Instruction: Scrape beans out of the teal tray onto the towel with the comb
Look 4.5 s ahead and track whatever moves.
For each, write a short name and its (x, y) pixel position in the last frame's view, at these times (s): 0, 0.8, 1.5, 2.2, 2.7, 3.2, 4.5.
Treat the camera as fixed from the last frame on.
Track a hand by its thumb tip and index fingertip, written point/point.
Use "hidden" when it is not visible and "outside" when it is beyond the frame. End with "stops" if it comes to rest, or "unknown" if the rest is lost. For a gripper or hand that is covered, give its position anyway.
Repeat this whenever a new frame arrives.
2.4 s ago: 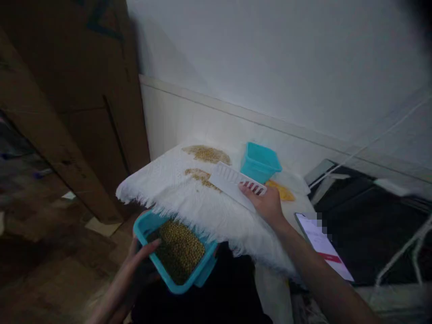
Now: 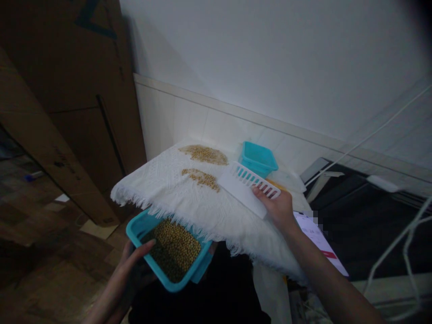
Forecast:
teal tray of beans: (170, 249) (169, 249) (171, 251) (175, 254) stops
white plastic comb scraper: (248, 189) (243, 195) (233, 192) (241, 202) (233, 217) (239, 200) (230, 203)
left hand: (162, 245)/(148, 230) (161, 244)/(149, 230) (164, 247)/(150, 225) (167, 247)/(153, 230) (172, 244)/(155, 230) (172, 244)/(155, 229) (169, 247)/(154, 229)
right hand: (249, 187)/(252, 191) (246, 195)/(250, 199) (235, 193)/(235, 196) (242, 202)/(241, 206) (237, 220)/(234, 230) (243, 204)/(244, 215) (233, 207)/(232, 213)

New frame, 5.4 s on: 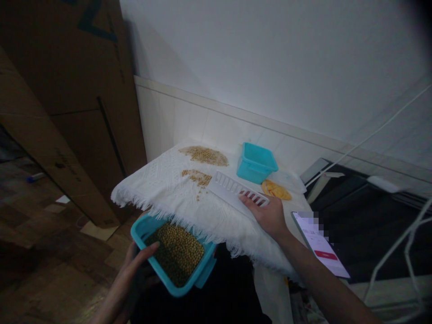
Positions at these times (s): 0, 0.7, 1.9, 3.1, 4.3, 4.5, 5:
white plastic comb scraper: (236, 194) (221, 199) (231, 189) (214, 195) (218, 191) (224, 184) (209, 202)
right hand: (239, 197)/(240, 203) (223, 201)/(228, 210) (231, 188)/(234, 192) (215, 198)/(217, 199) (218, 195)/(222, 198) (227, 181)/(231, 183) (208, 208)/(216, 219)

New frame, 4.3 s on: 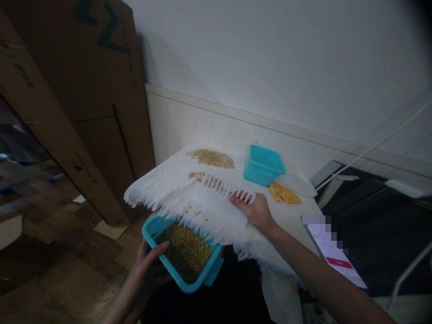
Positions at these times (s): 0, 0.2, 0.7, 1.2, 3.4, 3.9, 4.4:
white plastic comb scraper: (225, 193) (230, 186) (216, 203) (248, 185) (244, 194) (236, 192) (228, 200)
left hand: (171, 236)/(160, 229) (172, 237)/(157, 228) (171, 237)/(157, 231) (172, 238)/(158, 231) (179, 246)/(156, 222) (178, 246)/(157, 223) (178, 242)/(158, 227)
right hand: (225, 197)/(228, 200) (234, 183)/(237, 185) (215, 209)/(223, 220) (248, 184)/(251, 190) (247, 189)/(253, 191) (239, 190)/(243, 195) (231, 203)/(231, 209)

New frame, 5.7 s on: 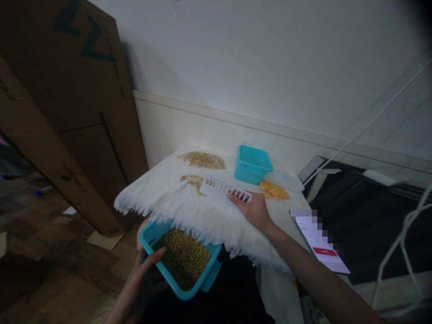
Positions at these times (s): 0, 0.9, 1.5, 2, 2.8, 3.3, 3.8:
teal tray of beans: (180, 257) (178, 256) (176, 254) (176, 254) (176, 255) (176, 255) (173, 252)
white plastic comb scraper: (225, 193) (220, 195) (206, 222) (220, 187) (217, 192) stops
left hand: (168, 246)/(154, 238) (168, 247)/(153, 234) (163, 242)/(154, 234) (163, 241)/(153, 234) (164, 243)/(153, 235) (165, 246)/(153, 235) (160, 241)/(153, 236)
right hand: (226, 194)/(230, 203) (221, 198)/(230, 209) (209, 223)/(219, 238) (221, 187)/(229, 200) (218, 192)/(226, 205) (217, 193)/(224, 205) (217, 196)/(226, 209)

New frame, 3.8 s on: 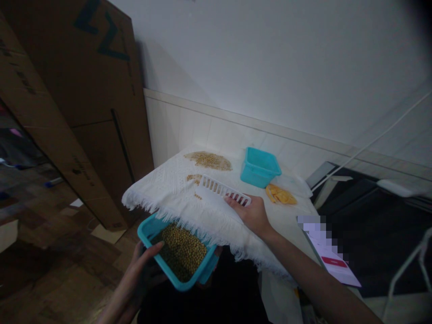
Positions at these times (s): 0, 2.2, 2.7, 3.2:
white plastic comb scraper: (223, 195) (222, 196) (217, 195) (210, 197)
right hand: (225, 197)/(233, 210) (225, 198)/(230, 211) (218, 198)/(227, 212) (211, 200)/(213, 209)

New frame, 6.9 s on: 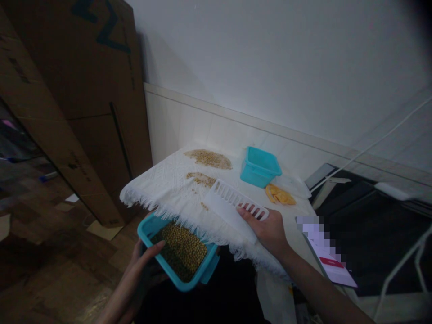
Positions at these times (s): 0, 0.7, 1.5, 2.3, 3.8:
teal tray of beans: (178, 250) (176, 247) (171, 244) hidden (177, 252)
white plastic comb scraper: (235, 203) (222, 199) (203, 220) (231, 185) (230, 178)
right hand: (238, 209)/(238, 216) (224, 204)/(224, 213) (207, 221)/(203, 224) (236, 181)/(239, 181) (232, 176)/(235, 179)

